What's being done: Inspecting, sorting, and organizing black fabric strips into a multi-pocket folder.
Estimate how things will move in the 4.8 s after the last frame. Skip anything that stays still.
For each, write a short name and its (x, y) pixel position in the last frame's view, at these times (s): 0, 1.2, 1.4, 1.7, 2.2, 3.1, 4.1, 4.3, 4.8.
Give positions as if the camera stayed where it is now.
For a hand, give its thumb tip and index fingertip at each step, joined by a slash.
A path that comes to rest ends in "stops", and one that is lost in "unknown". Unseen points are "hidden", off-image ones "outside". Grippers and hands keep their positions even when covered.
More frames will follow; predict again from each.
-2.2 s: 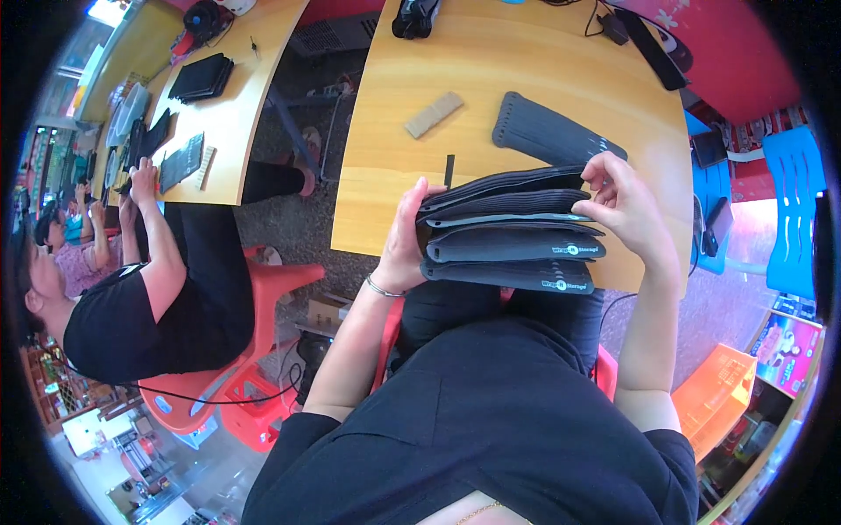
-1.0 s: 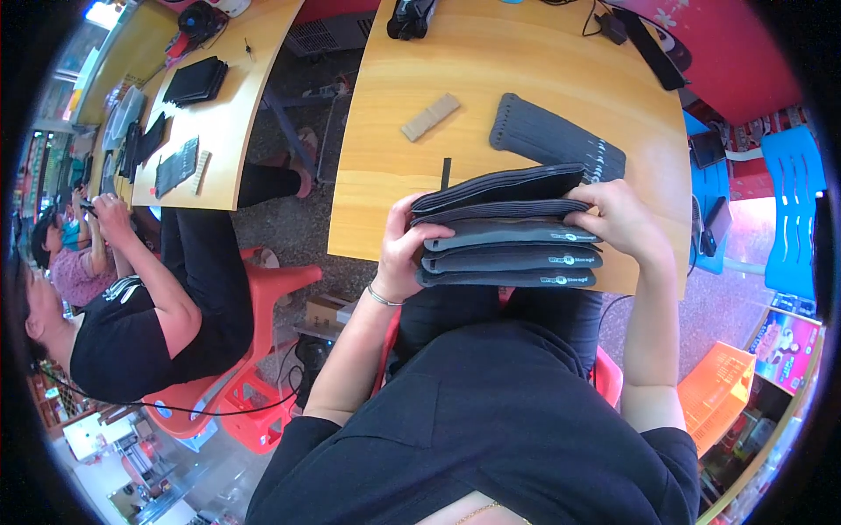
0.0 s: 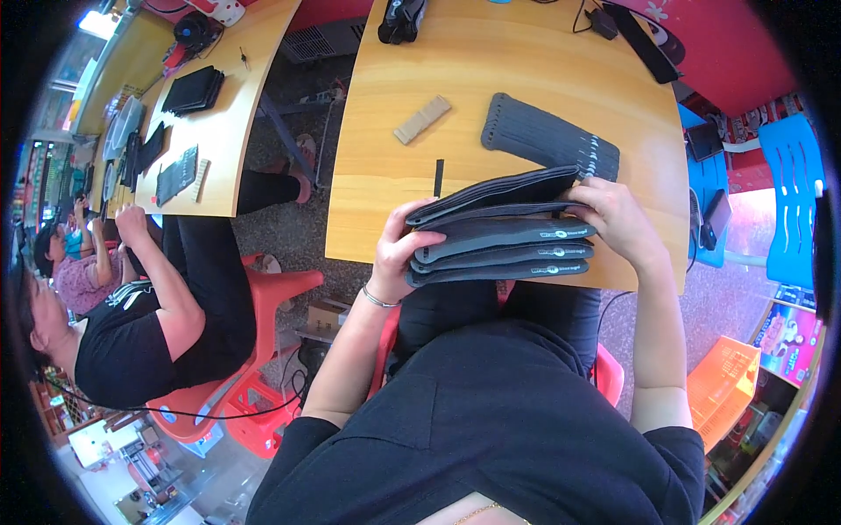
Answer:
thick stack of black fabric strips: (499, 228) (494, 229) (501, 229) (503, 229) (503, 223) (523, 208) (517, 212) (519, 216) (520, 219)
left hand: (448, 248)/(446, 233) (463, 264)/(431, 196) (458, 257)/(436, 201) (455, 251)/(434, 201) (450, 240)/(434, 200) (456, 165)/(467, 168) (464, 238)/(452, 180) (461, 241)/(463, 195) (456, 247)/(461, 205)
right hand: (578, 208)/(575, 196) (528, 256)/(574, 169) (537, 259)/(599, 169) (565, 245)/(626, 190) (549, 250)/(608, 177) (605, 187)/(598, 173) (579, 236)/(607, 198) (575, 241)/(604, 211) (582, 260)/(595, 253)

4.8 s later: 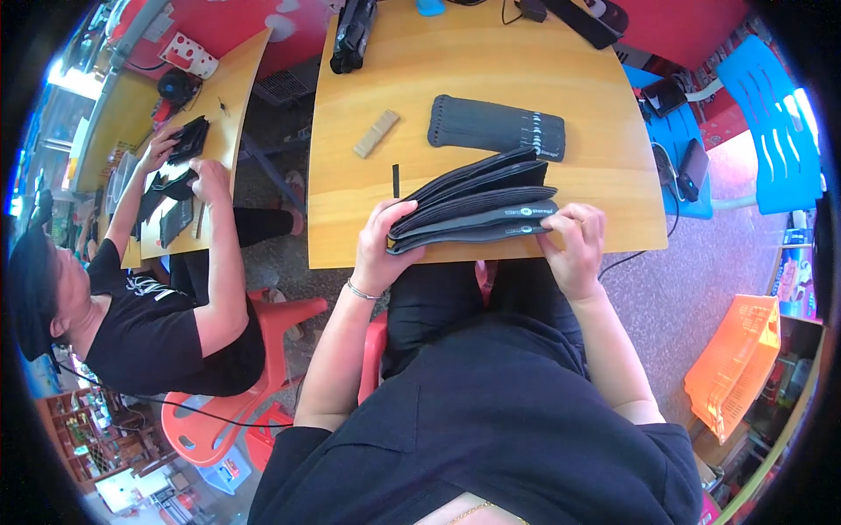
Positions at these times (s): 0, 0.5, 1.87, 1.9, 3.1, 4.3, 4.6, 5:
thick stack of black fabric strips: (473, 202) (474, 199) (472, 197) (472, 196) (454, 177) (422, 263) (437, 256) (393, 231)
thin sheet of black fabric strips: (497, 126) (497, 126) (497, 126) (497, 126) (461, 115) (463, 101) (477, 82) (469, 98)
left hand: (423, 242)/(415, 199) (429, 231)/(415, 194) (425, 231)/(406, 186) (425, 231)/(407, 186) (409, 208)/(395, 176) (340, 307)/(301, 243) (350, 296)/(314, 235) (335, 272)/(375, 264)
right hand: (546, 230)/(551, 218) (545, 228)/(550, 217) (530, 228)/(548, 214) (530, 225)/(547, 211) (537, 125)/(526, 122) (544, 90)/(529, 93) (572, 69)/(557, 67) (551, 90)/(542, 79)

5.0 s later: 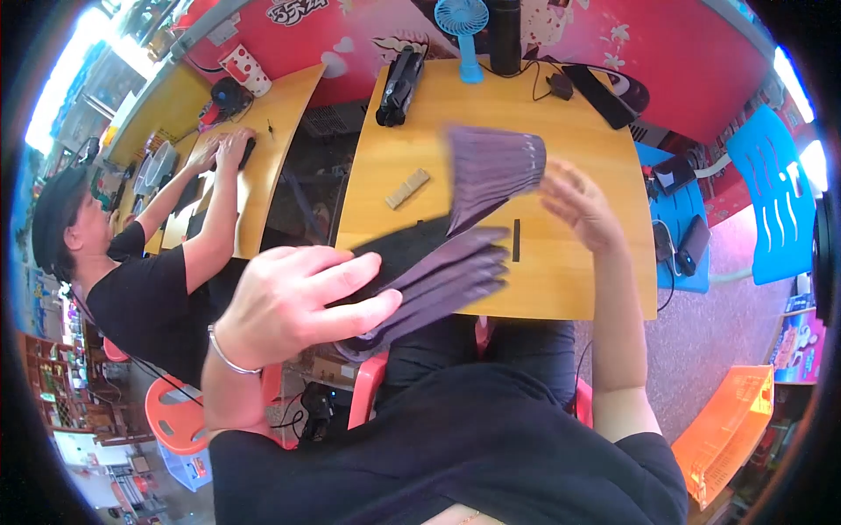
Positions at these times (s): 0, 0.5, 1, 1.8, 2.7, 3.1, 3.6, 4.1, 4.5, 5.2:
thick stack of black fabric strips: (414, 278) (378, 276) (372, 301) (592, 243) (597, 240) (596, 238) (598, 235) stops
thin sheet of black fabric strips: (493, 168) (491, 237) (644, 118) (530, 131) stops
left hand: (362, 302)/(396, 301) (337, 297)/(373, 297) (308, 341)/(305, 308) (568, 226)/(561, 213) (574, 263)/(590, 201) (574, 263)/(587, 203) (575, 261)/(587, 197) (581, 250)/(579, 187) (577, 254)/(581, 193) (575, 254)/(584, 195)
right hand: (563, 171)/(559, 157) (493, 279)/(485, 205) (662, 114)/(662, 107) (683, 257)/(666, 240) (630, 282)/(647, 215) (637, 275)/(650, 216) (634, 265)/(666, 212) (631, 278)/(646, 241) (641, 268)/(654, 236) (649, 257)/(651, 229)

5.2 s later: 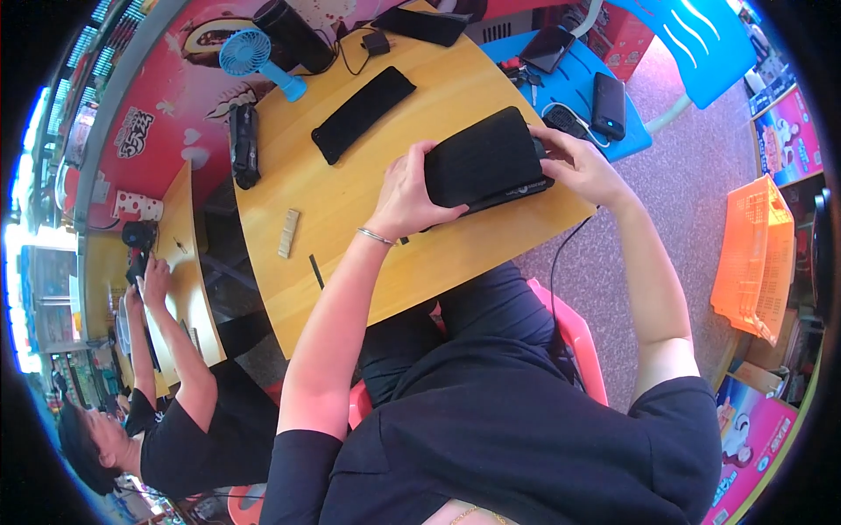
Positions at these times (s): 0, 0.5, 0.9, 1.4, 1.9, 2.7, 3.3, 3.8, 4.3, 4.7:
thick stack of black fabric strips: (480, 167) (478, 173) (478, 174) (478, 176) (476, 172) (480, 179) (466, 183) stops
thin sheet of black fabric strips: (363, 113) (363, 113) (363, 113) (363, 113) (363, 113) (363, 113) (363, 113) (363, 113) (371, 111) (357, 95)
left hand: (464, 203)/(438, 142) (470, 210)/(448, 142) (472, 212)/(452, 141) (474, 217)/(459, 141) (477, 210)/(469, 141) (471, 223)/(471, 145) (428, 244)/(414, 146) (439, 239)/(419, 151) (358, 153)/(334, 126) (320, 136)/(319, 130)
right hand: (545, 159)/(532, 128) (547, 154)/(539, 137) (548, 161)/(540, 138) (550, 165)/(543, 138) (552, 166)/(544, 139) (511, 201)/(505, 137) (518, 199)/(505, 138) (519, 206)/(501, 144) (537, 162)/(544, 108) (542, 143)/(549, 97)

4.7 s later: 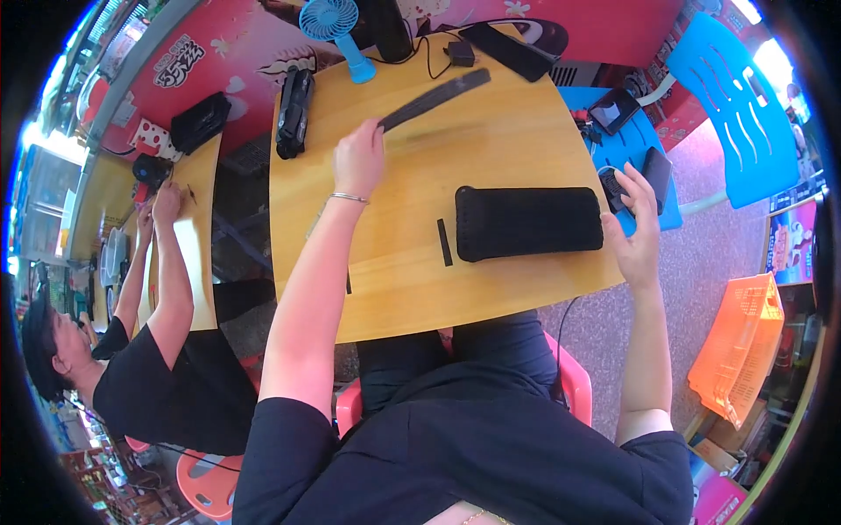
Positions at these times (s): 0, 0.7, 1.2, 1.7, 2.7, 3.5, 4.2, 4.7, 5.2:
thick stack of black fabric strips: (528, 222) (528, 222) (528, 222) (524, 227) (526, 227) (527, 253) stops
thin sheet of black fabric strips: (431, 100) (517, 198) (458, 323) (423, 313) (425, 317) (495, 256) (535, 201) (502, 251) (474, 292)
left hand: (384, 129)/(383, 122) (420, 207)/(425, 189) (399, 302)/(406, 288) (375, 296)/(379, 285) (380, 296)/(384, 289) (427, 231)/(435, 218) (462, 177)/(454, 141) (420, 240)/(414, 180) (408, 276)/(407, 237)
right hand: (606, 209)/(624, 169) (610, 214)/(614, 179) (585, 276)/(587, 252) (562, 247)/(559, 213) (562, 225)/(559, 212) (588, 227)/(578, 192) (618, 187)/(614, 159) (588, 256)/(598, 210) (544, 288)/(546, 263)

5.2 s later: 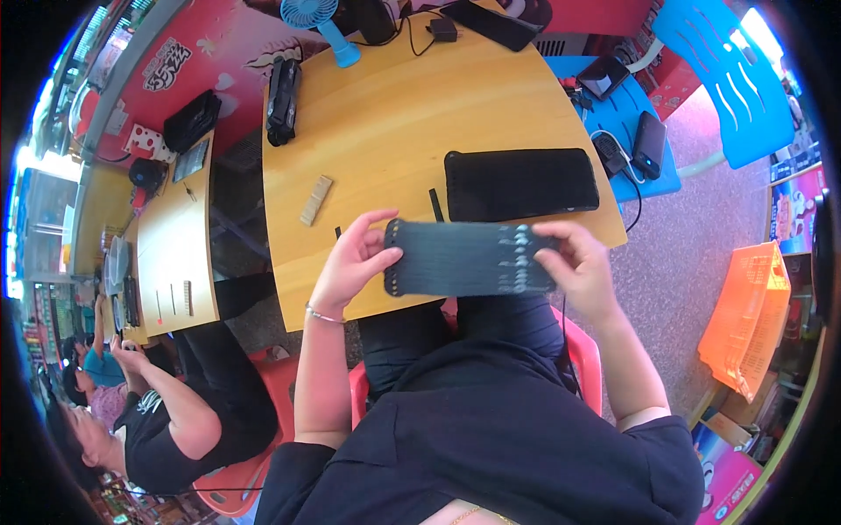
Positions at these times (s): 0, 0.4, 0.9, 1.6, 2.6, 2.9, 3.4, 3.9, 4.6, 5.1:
thick stack of black fabric strips: (520, 184) (520, 184) (520, 184) (520, 184) (520, 184) (520, 184) (519, 203) (520, 203) (508, 197) (509, 202)
thin sheet of black fabric strips: (470, 259) (523, 175) (522, 180) (520, 181) (519, 181) (521, 182) (521, 180) (520, 185) (528, 171) (525, 174)
left hand: (402, 247)/(398, 208) (462, 163)/(445, 135) (463, 169)/(444, 145) (464, 172)/(445, 148) (457, 163)/(441, 156) (448, 169)/(442, 169) (448, 196)/(450, 181) (467, 201)/(462, 183) (472, 200)/(453, 172) (465, 181)/(455, 160)
right hand: (542, 250)/(542, 224) (590, 156)/(592, 138) (586, 158)/(591, 138) (580, 162)/(590, 139) (585, 161)/(591, 148) (591, 159)/(599, 143) (475, 215)/(471, 157) (473, 219)/(471, 159) (507, 177)/(486, 148) (502, 182)/(480, 154)

